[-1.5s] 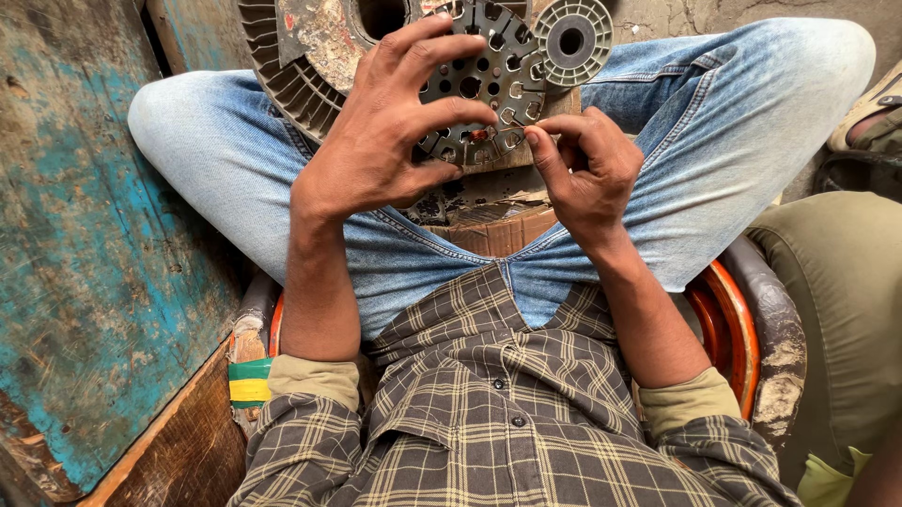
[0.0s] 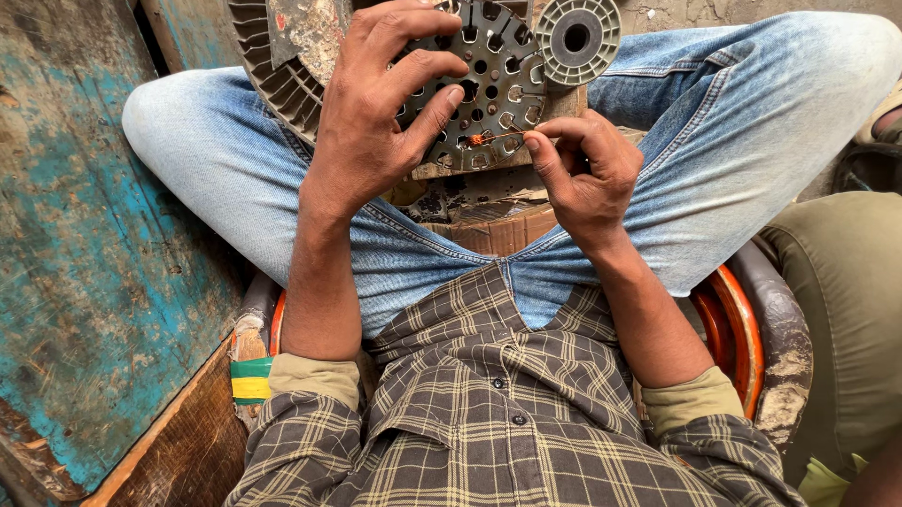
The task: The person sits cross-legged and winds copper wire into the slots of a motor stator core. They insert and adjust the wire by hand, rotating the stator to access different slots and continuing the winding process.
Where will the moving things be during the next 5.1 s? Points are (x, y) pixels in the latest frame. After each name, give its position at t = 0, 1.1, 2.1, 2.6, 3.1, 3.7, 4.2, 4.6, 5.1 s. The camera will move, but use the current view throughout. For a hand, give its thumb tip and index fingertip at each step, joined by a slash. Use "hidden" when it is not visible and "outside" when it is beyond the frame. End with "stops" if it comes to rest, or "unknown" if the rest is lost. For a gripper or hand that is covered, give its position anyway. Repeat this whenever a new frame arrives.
thin copper wire: (507, 134) (511, 145) (523, 131) (523, 131) (511, 145) (498, 160) (498, 158) (509, 145) (524, 127)
left hand: (456, 98)/(452, 80) (484, 180)/(483, 145) (484, 179)/(483, 146) (483, 178)/(486, 143) (488, 145)/(496, 116) (480, 154)/(480, 148) (477, 153)/(479, 145) (480, 151)/(477, 145) (484, 154)/(498, 114)
right hand: (528, 136)/(541, 134) (527, 146)/(536, 147) (539, 135)/(537, 132) (552, 139)/(540, 140) (505, 129)/(497, 124) (506, 172)/(507, 174) (504, 165)/(503, 169) (503, 166)/(498, 167) (523, 127)/(514, 124)

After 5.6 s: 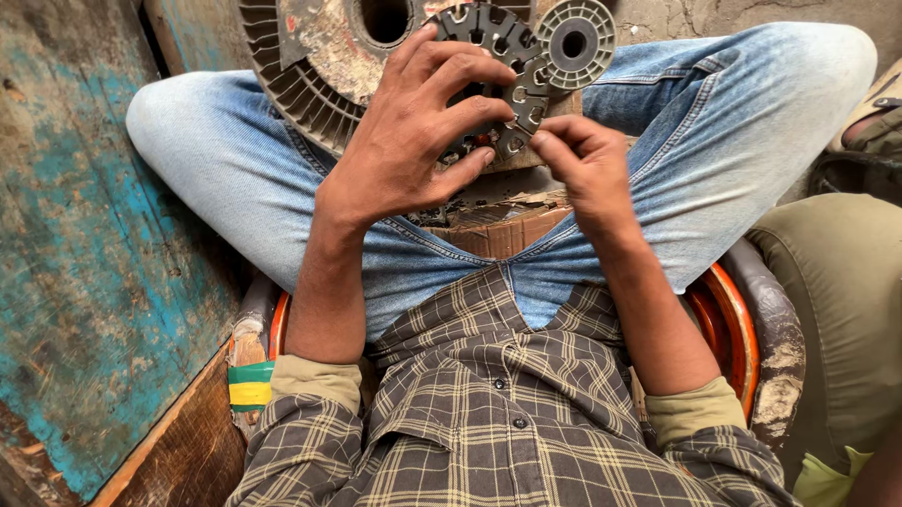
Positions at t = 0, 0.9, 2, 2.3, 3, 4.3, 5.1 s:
thin copper wire: (523, 131) (548, 119) (505, 157) (516, 125) (518, 127) (504, 154) hidden
left hand: (492, 156)/(503, 115) (496, 154)/(497, 132) (499, 138)/(502, 124) (503, 146)/(505, 120) (498, 138)/(502, 124) (499, 119)/(499, 104) (499, 125)/(502, 106)
right hand: (535, 141)/(528, 137) (581, 121)/(578, 118) (522, 177)/(515, 165) (531, 135)/(532, 120) (533, 124)/(537, 118) (501, 171)/(503, 164) (503, 138)/(498, 137)

